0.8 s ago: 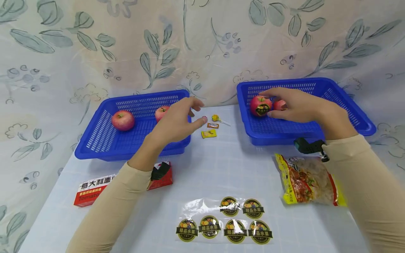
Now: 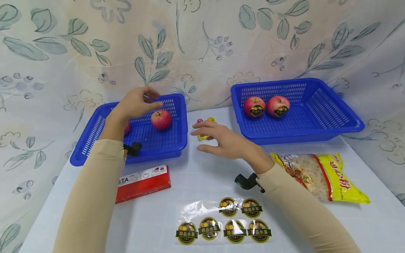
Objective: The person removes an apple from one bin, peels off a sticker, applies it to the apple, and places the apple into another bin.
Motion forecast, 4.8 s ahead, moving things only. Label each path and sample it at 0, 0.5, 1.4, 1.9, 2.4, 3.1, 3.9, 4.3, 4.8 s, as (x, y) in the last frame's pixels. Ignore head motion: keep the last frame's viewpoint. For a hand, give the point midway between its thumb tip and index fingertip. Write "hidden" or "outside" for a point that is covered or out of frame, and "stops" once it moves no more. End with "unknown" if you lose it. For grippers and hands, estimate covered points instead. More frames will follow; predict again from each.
red apple: (161, 119) (161, 119) (160, 120) (160, 112) (180, 136) (210, 164) (218, 169) stops
left hand: (161, 100) (161, 103) (160, 117) (162, 110) (182, 133) (209, 167) (215, 169) (203, 179) (210, 205)
right hand: (197, 142) (191, 148) (193, 149) (197, 144) (207, 144) (219, 164) (227, 168) (242, 180) (232, 202)

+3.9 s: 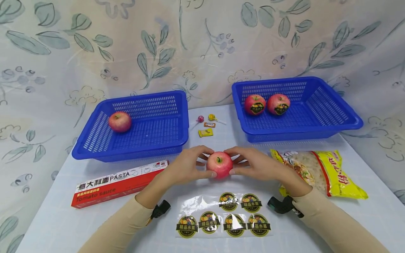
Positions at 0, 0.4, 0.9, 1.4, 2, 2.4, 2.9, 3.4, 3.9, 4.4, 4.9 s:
round black and gold sticker: (228, 202) (228, 202) (228, 202) (227, 205) (226, 197) (222, 191) (220, 179) (220, 176) stops
left hand: (216, 165) (204, 175) (211, 200) (213, 202) (214, 203) (216, 191) (213, 180) (214, 179) stops
right hand: (228, 164) (243, 175) (233, 197) (228, 201) (232, 194) (228, 189) (231, 180) (231, 174) (229, 170) (228, 170) (224, 167)

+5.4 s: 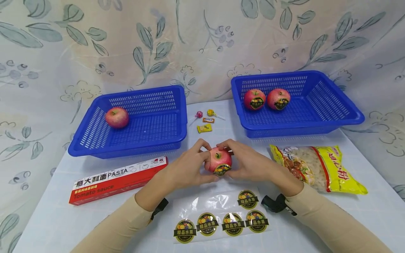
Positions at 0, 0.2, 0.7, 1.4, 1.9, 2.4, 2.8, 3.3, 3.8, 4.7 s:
red apple: (218, 161) (218, 161) (218, 161) (254, 156) (274, 120) (266, 93) (259, 103) (258, 117) stops
round black and gold sticker: (221, 169) (222, 169) (220, 169) (258, 166) (279, 129) (268, 99) (263, 108) (260, 120) (262, 121) hidden
left hand: (212, 175) (212, 174) (212, 172) (230, 146) (248, 125) (248, 123) (248, 124) (248, 124) (249, 123) (201, 129)
right hand: (222, 163) (223, 162) (223, 161) (254, 157) (276, 122) (269, 93) (262, 103) (260, 116) (259, 116) (228, 119)

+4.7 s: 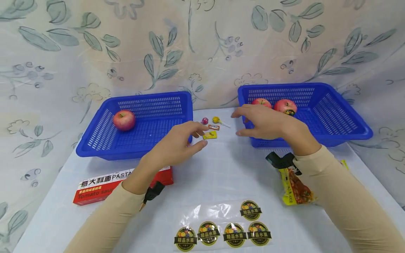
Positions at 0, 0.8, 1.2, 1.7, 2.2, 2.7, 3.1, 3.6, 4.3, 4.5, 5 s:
red apple: (124, 120) (124, 120) (124, 120) (125, 121) (126, 114) (163, 116) (203, 140) (221, 155) (223, 167) stops
left hand: (209, 137) (146, 104) (130, 106) (124, 115) (127, 108) (166, 112) (206, 140) (220, 156) (223, 167) (217, 167) (218, 201)
right hand: (236, 127) (188, 144) (188, 143) (188, 145) (190, 146) (204, 138) (215, 142) (229, 156) (232, 166) (238, 167) (250, 201)

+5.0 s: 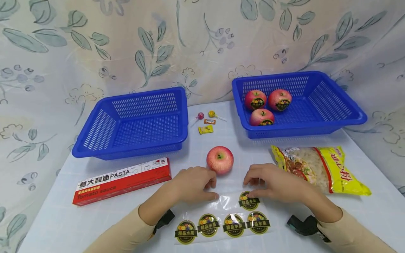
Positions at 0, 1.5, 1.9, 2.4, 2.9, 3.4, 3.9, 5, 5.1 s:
round black and gold sticker: (249, 201) (250, 201) (239, 194) (224, 175) (222, 173) stops
left hand: (216, 195) (232, 203) (233, 198) (219, 178) (215, 176) (215, 172) (217, 170) stops
right hand: (247, 192) (250, 193) (241, 186) (233, 177) (229, 173) (231, 168) (229, 167) (229, 170) (226, 170)

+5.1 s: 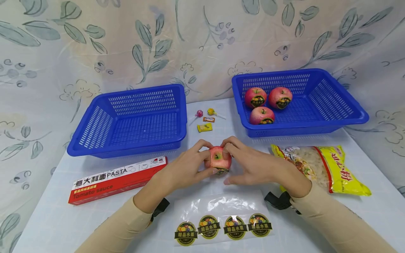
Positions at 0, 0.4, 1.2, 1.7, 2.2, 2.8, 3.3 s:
red apple: (218, 159) (218, 159) (231, 162) (270, 132) (288, 100) (289, 113) hidden
round black and gold sticker: (221, 170) (221, 169) (235, 172) (276, 142) (293, 107) (294, 116) hidden
left hand: (215, 168) (212, 169) (213, 156) (236, 135) (246, 135) (247, 136) unknown
right hand: (226, 170) (227, 164) (234, 163) (272, 133) (292, 100) (293, 109) unknown

